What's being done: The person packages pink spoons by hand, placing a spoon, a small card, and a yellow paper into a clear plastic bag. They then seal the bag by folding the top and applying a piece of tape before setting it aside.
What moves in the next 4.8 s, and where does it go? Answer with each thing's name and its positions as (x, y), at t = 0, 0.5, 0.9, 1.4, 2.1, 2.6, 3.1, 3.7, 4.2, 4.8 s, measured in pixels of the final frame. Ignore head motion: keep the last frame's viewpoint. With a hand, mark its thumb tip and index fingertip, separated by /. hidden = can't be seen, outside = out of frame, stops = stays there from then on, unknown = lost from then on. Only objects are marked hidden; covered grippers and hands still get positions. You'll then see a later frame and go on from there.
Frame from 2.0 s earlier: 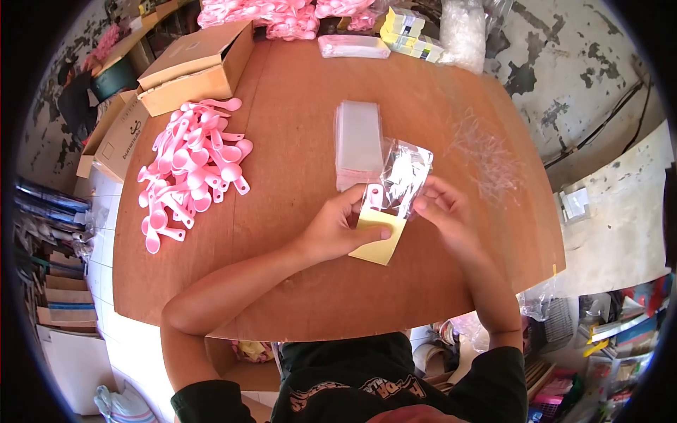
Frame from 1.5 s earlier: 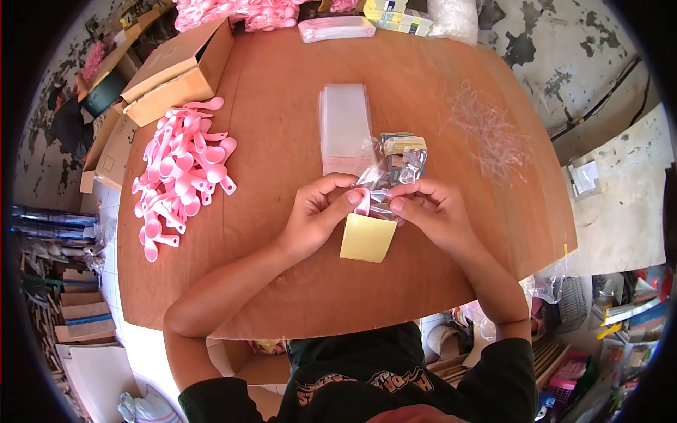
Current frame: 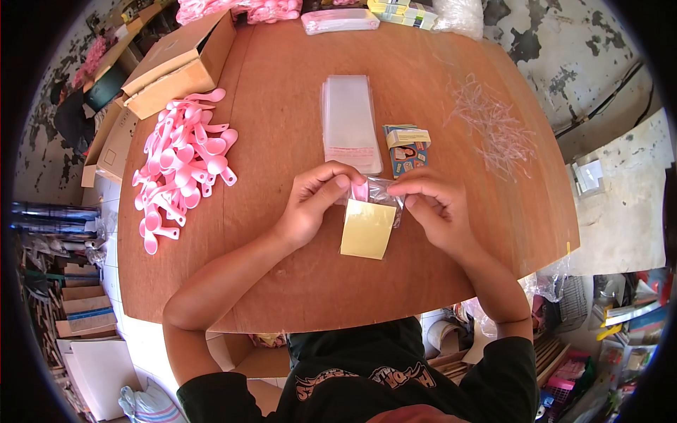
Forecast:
clear bag with pink spoon and yellow card: (369, 219) (373, 209) (347, 208) (248, 367) hidden hidden hidden hidden hidden hidden
clear plastic bag: (350, 122) (350, 122) (350, 122) (350, 122) (350, 122) (348, 120) (348, 162) (348, 159) (349, 164) (342, 173)
printed card with yellow back: (407, 154) (407, 154) (407, 154) (407, 154) (407, 154) (407, 154) (404, 155) (406, 156) (398, 138) (367, 171)
left hand: (348, 183)/(359, 183) (363, 193)/(367, 167) (337, 196)/(346, 160) (246, 383)/(258, 372) (324, 154)/(335, 138) (320, 155)/(336, 131) (333, 158)/(337, 148) (332, 152)/(334, 134) (336, 159)/(339, 139) (343, 178)/(351, 155)
right hand: (403, 195)/(395, 191) (393, 203)/(393, 177) (409, 192)/(407, 164) (406, 194)/(401, 178) (348, 182)/(358, 144) (355, 174)/(354, 147) (408, 171)/(404, 153) (413, 171)/(412, 167) (428, 135)/(425, 129) (389, 161)/(387, 159)

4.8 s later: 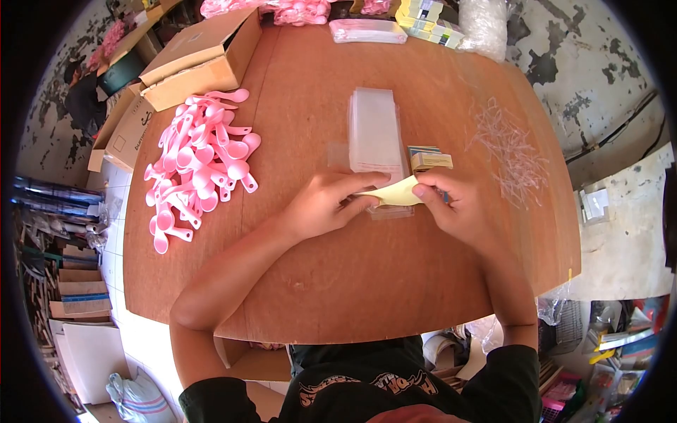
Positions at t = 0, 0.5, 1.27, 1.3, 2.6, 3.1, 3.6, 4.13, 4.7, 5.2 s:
clear plastic bag: (365, 190) (377, 200) (380, 206) (380, 206) (381, 204) (373, 216) (348, 186) (376, 209) (354, 149) (364, 149)
printed card with yellow back: (394, 192) (385, 197) (374, 207) (374, 207) (375, 203) (338, 183) (341, 183) (352, 185) (363, 188) (355, 217)
left hand: (371, 198)/(382, 176) (373, 204)/(380, 185) (361, 200)/(377, 195) (361, 200)/(377, 196) (367, 201)/(376, 198) (372, 213)/(382, 209) (378, 234)/(393, 234) (372, 207)/(379, 190) (353, 167)/(334, 140) (367, 181)/(359, 145)
right hand: (418, 187)/(417, 185) (411, 198)/(409, 191) (405, 210)/(407, 210) (405, 211)/(406, 211) (409, 211)/(402, 206) (399, 220)/(392, 216) (391, 229)/(393, 219) (402, 225)/(396, 222) (261, 218)/(242, 206) (225, 166)/(232, 153)

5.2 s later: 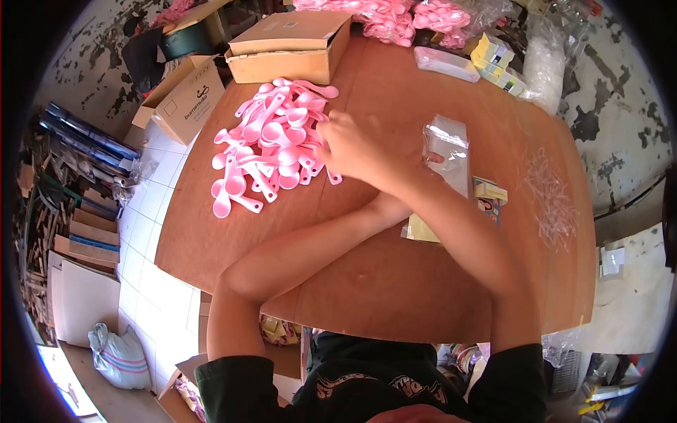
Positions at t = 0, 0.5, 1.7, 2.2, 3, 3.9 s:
clear plastic bag: (442, 169) (445, 170) (432, 226) (443, 232) (462, 227) (443, 239)
printed card with yellow back: (422, 227) (421, 229) (426, 243) (432, 249) (455, 244) (427, 255)
pink plastic spoon: hidden (326, 102) (484, 167) (482, 171) (472, 201) (468, 212)
left hand: (448, 196)/(442, 165) (443, 185)/(441, 166) (455, 212)/(457, 181) (461, 208)/(468, 186) (468, 174)/(477, 183) (464, 206)/(465, 205)
right hand: (320, 150)/(329, 141) (323, 122)/(322, 113) (504, 145)/(505, 135) (500, 148)/(500, 138) (485, 179)/(486, 172) (486, 203)/(490, 202)

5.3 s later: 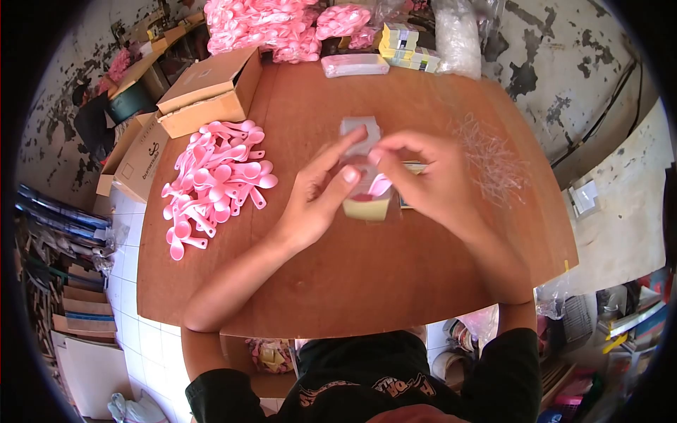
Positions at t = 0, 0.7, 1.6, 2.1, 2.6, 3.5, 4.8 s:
clear plastic bag: (369, 190) (370, 199) (380, 205) (381, 212) (382, 217) (355, 267) hidden
printed card with yellow back: (366, 208) (371, 208) (378, 223) (380, 222) (381, 226) (343, 274) hidden
pink plastic spoon: (378, 187) (382, 182) (393, 192) (396, 190) (397, 188) (381, 272) hidden
left hand: (356, 168)/(362, 135) (380, 210)/(379, 193) (362, 172)/(368, 164) (351, 176)/(369, 176) (363, 188)/(368, 177) (351, 261)/(372, 250) (325, 390)/(336, 380)
right hand: (379, 161)/(380, 156) (397, 153)/(389, 145) (406, 183)/(399, 176) (413, 190)/(403, 187) (402, 205)/(404, 189) outside (447, 276)/(461, 270)

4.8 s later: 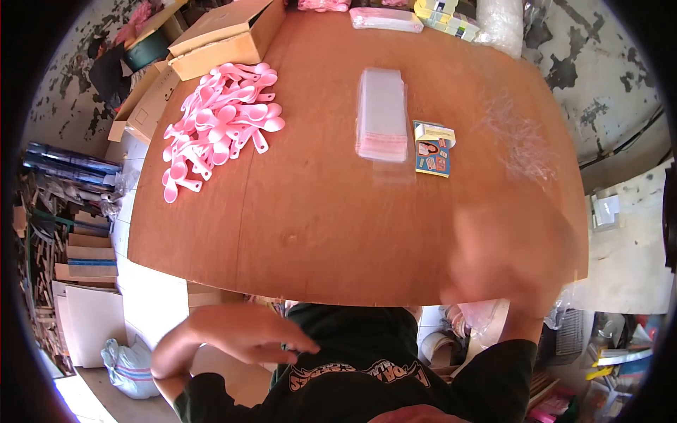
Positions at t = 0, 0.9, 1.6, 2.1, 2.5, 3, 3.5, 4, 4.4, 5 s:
clear plastic bag: (382, 114) (353, 163) (382, 207) (358, 212) (339, 204) (338, 235) (350, 179) (353, 159) (340, 184) (334, 206)
printed card with yellow back: (433, 153) (426, 155) (427, 150) (368, 182) (340, 202) (334, 248) (342, 191) (343, 173) (334, 194) (328, 220)
left hand: (296, 364)/(311, 353) (361, 142)/(369, 139) (383, 189)/(390, 183) (369, 198)/(377, 183) (363, 184)/(372, 170) (378, 216)/(388, 172) (360, 190)/(363, 161) (360, 188)/(366, 157) (363, 199)/(370, 164) (359, 194)/(367, 166)
right hand: (457, 260)/(474, 256) (436, 172)/(437, 157) (481, 155)/(476, 146) (406, 155)/(406, 148) (377, 185)/(374, 173) (368, 214)/(362, 209) (377, 188)/(370, 176) (375, 191)/(368, 178) (376, 195)/(365, 183) (228, 100)/(228, 88)

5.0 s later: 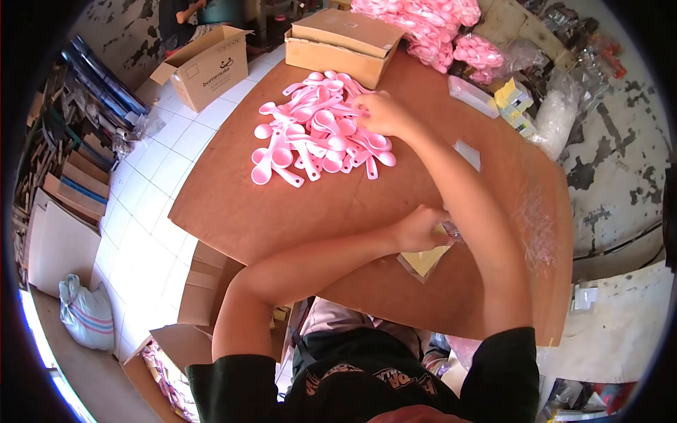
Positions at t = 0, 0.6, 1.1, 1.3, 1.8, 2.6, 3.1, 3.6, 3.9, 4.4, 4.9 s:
clear plastic bag: (434, 249) (439, 232) (437, 241) (438, 245) (445, 249) (435, 256) (447, 243) (453, 228) (459, 224) (458, 222) (459, 231)
printed card with yellow back: (425, 257) (430, 242) (430, 248) (431, 253) (438, 256) (423, 266) (434, 253) (440, 243) (446, 242) stops
pink plastic spoon: (354, 108) (477, 133) (489, 208) (475, 215) (480, 221) (462, 238) (467, 232) (469, 215) (473, 216) (470, 213) (473, 224)
left hand: (449, 244)/(460, 226) (454, 228)/(460, 213) (455, 235)/(461, 219) (458, 232)/(460, 221) (464, 215)/(465, 224) (452, 233)/(463, 225) (461, 219)/(474, 208) (463, 197)/(468, 187) (468, 201)/(470, 188) (464, 200)/(468, 190) (470, 210)/(472, 205)
right hand: (358, 117)/(360, 106) (474, 140)/(487, 104) (492, 207)/(513, 188) (483, 213)/(494, 196) (486, 218)/(502, 204) (477, 226)/(481, 225) (515, 217)/(513, 218) (523, 235)/(521, 224) (533, 241)/(532, 227) (543, 244)/(543, 232) (490, 210)/(485, 201)

